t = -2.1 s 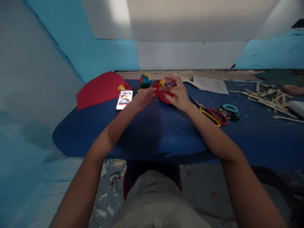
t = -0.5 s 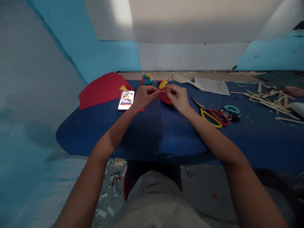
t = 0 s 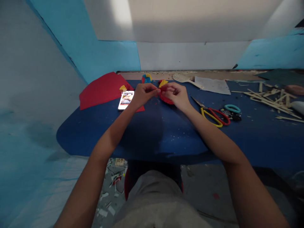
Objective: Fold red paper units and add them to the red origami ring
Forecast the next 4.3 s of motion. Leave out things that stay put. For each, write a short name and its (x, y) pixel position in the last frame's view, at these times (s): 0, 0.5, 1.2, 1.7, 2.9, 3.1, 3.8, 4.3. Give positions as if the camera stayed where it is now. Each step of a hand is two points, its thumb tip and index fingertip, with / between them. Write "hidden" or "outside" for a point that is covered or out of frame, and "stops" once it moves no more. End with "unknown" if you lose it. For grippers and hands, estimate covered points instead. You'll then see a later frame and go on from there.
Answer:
right hand: (160, 93)/(160, 89) (161, 94)/(160, 93) (163, 95)/(157, 95) (163, 96)/(157, 97) (160, 96)/(158, 93) (160, 95)/(158, 94) (161, 88)/(163, 88) (163, 83)/(163, 82)

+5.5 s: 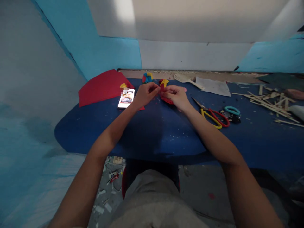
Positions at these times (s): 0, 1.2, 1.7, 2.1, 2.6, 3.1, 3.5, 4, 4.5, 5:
small red folded paper unit: (161, 89) (161, 93) (162, 93) (158, 88) (161, 93) (161, 88) (161, 91) (160, 95) (160, 97) (159, 94)
left hand: (160, 88)/(159, 92) (159, 93)/(160, 98) (159, 94)/(161, 97) (156, 85)/(158, 89) (159, 93)/(160, 96) (161, 88)/(160, 91) (161, 94)/(160, 92) (159, 97)/(159, 98) (159, 99)/(160, 99) (157, 93)/(158, 95)
right hand: (160, 94)/(161, 91) (165, 94)/(159, 94) (162, 94)/(161, 93) (156, 99)/(156, 88) (162, 94)/(163, 94) (164, 87)/(162, 89) (164, 87)/(161, 87) (162, 94)/(159, 96) (160, 95)/(158, 97) (159, 95)/(159, 94)

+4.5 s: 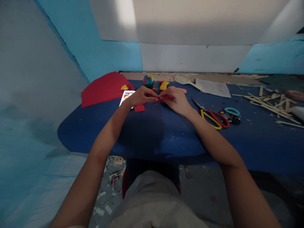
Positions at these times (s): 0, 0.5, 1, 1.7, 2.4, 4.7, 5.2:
small red folded paper unit: (160, 98) (159, 95) (160, 93) (160, 92) (162, 92) (165, 72) (169, 80)
red origami ring: (169, 98) (169, 98) (169, 98) (169, 98) (169, 98) (157, 93) (161, 102)
left hand: (159, 100)/(160, 100) (157, 94)/(158, 96) (158, 92)/(158, 95) (159, 89)/(156, 96) (159, 92)/(160, 93) (136, 107)/(144, 95) (160, 99)/(160, 96)
right hand: (160, 97)/(158, 98) (159, 96)/(159, 95) (160, 94)/(158, 93) (160, 94)/(160, 95) (164, 92)/(162, 91) (166, 72)/(164, 72) (169, 82)/(168, 81)

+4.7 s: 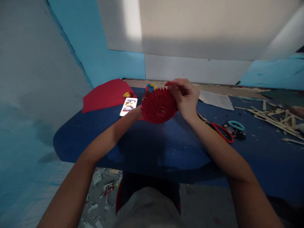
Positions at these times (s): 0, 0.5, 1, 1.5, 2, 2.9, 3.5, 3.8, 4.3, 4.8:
small red folded paper unit: (168, 84) (172, 92) (176, 96) (173, 104) (169, 108) (178, 103) (179, 96) (180, 98) (176, 100) (182, 99)
red origami ring: (159, 106) (163, 114) (162, 111) (158, 107) (161, 110) (163, 97) (157, 90) (154, 89) (157, 92) (166, 97)
left hand: (137, 118)/(145, 106) (161, 110)/(162, 106) (157, 104)/(160, 100) (152, 100)/(155, 97) (159, 105)/(160, 102) (152, 92)/(153, 89) (145, 86)/(149, 85) (144, 84)/(148, 83) (149, 88)/(150, 88) (156, 97)/(155, 93)
right hand: (169, 85)/(166, 85) (171, 94)/(170, 92) (175, 97)/(176, 96) (172, 105)/(173, 103) (168, 111)/(169, 108) (180, 106)/(180, 103) (180, 99)/(182, 96) (179, 98)/(183, 96) (177, 101)/(179, 99) (181, 102)/(184, 99)

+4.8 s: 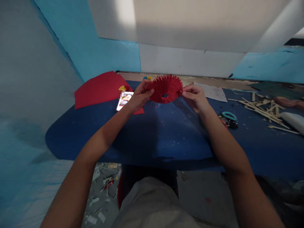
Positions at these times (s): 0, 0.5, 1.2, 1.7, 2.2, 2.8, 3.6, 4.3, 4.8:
small red folded paper unit: (181, 91) (181, 92) (178, 91) (174, 94) (193, 80) (169, 101) stops
red origami ring: (165, 89) (166, 90) (166, 90) (162, 95) (164, 94) (159, 105) (163, 108) stops
left hand: (155, 89)/(153, 85) (156, 89)/(153, 85) (156, 91)/(154, 87) (161, 96)/(159, 92) (157, 91)/(155, 88) (159, 103)/(160, 95) (166, 109)/(165, 105) stops
right hand: (180, 94)/(183, 91) (179, 94)/(182, 92) (178, 91)/(180, 89) (172, 96)/(175, 94) (192, 81)/(193, 81) (168, 104)/(169, 101) (169, 101)/(167, 97) (167, 100)/(167, 98) (167, 101)/(166, 98)

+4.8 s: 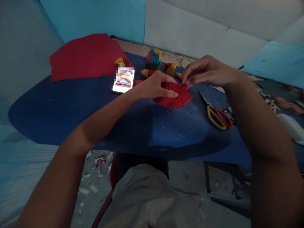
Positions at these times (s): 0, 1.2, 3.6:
red origami ring: (173, 96) hidden (164, 36)
right hand: (182, 86)/(182, 82) (179, 88)/(180, 85) (175, 34)/(172, 31)

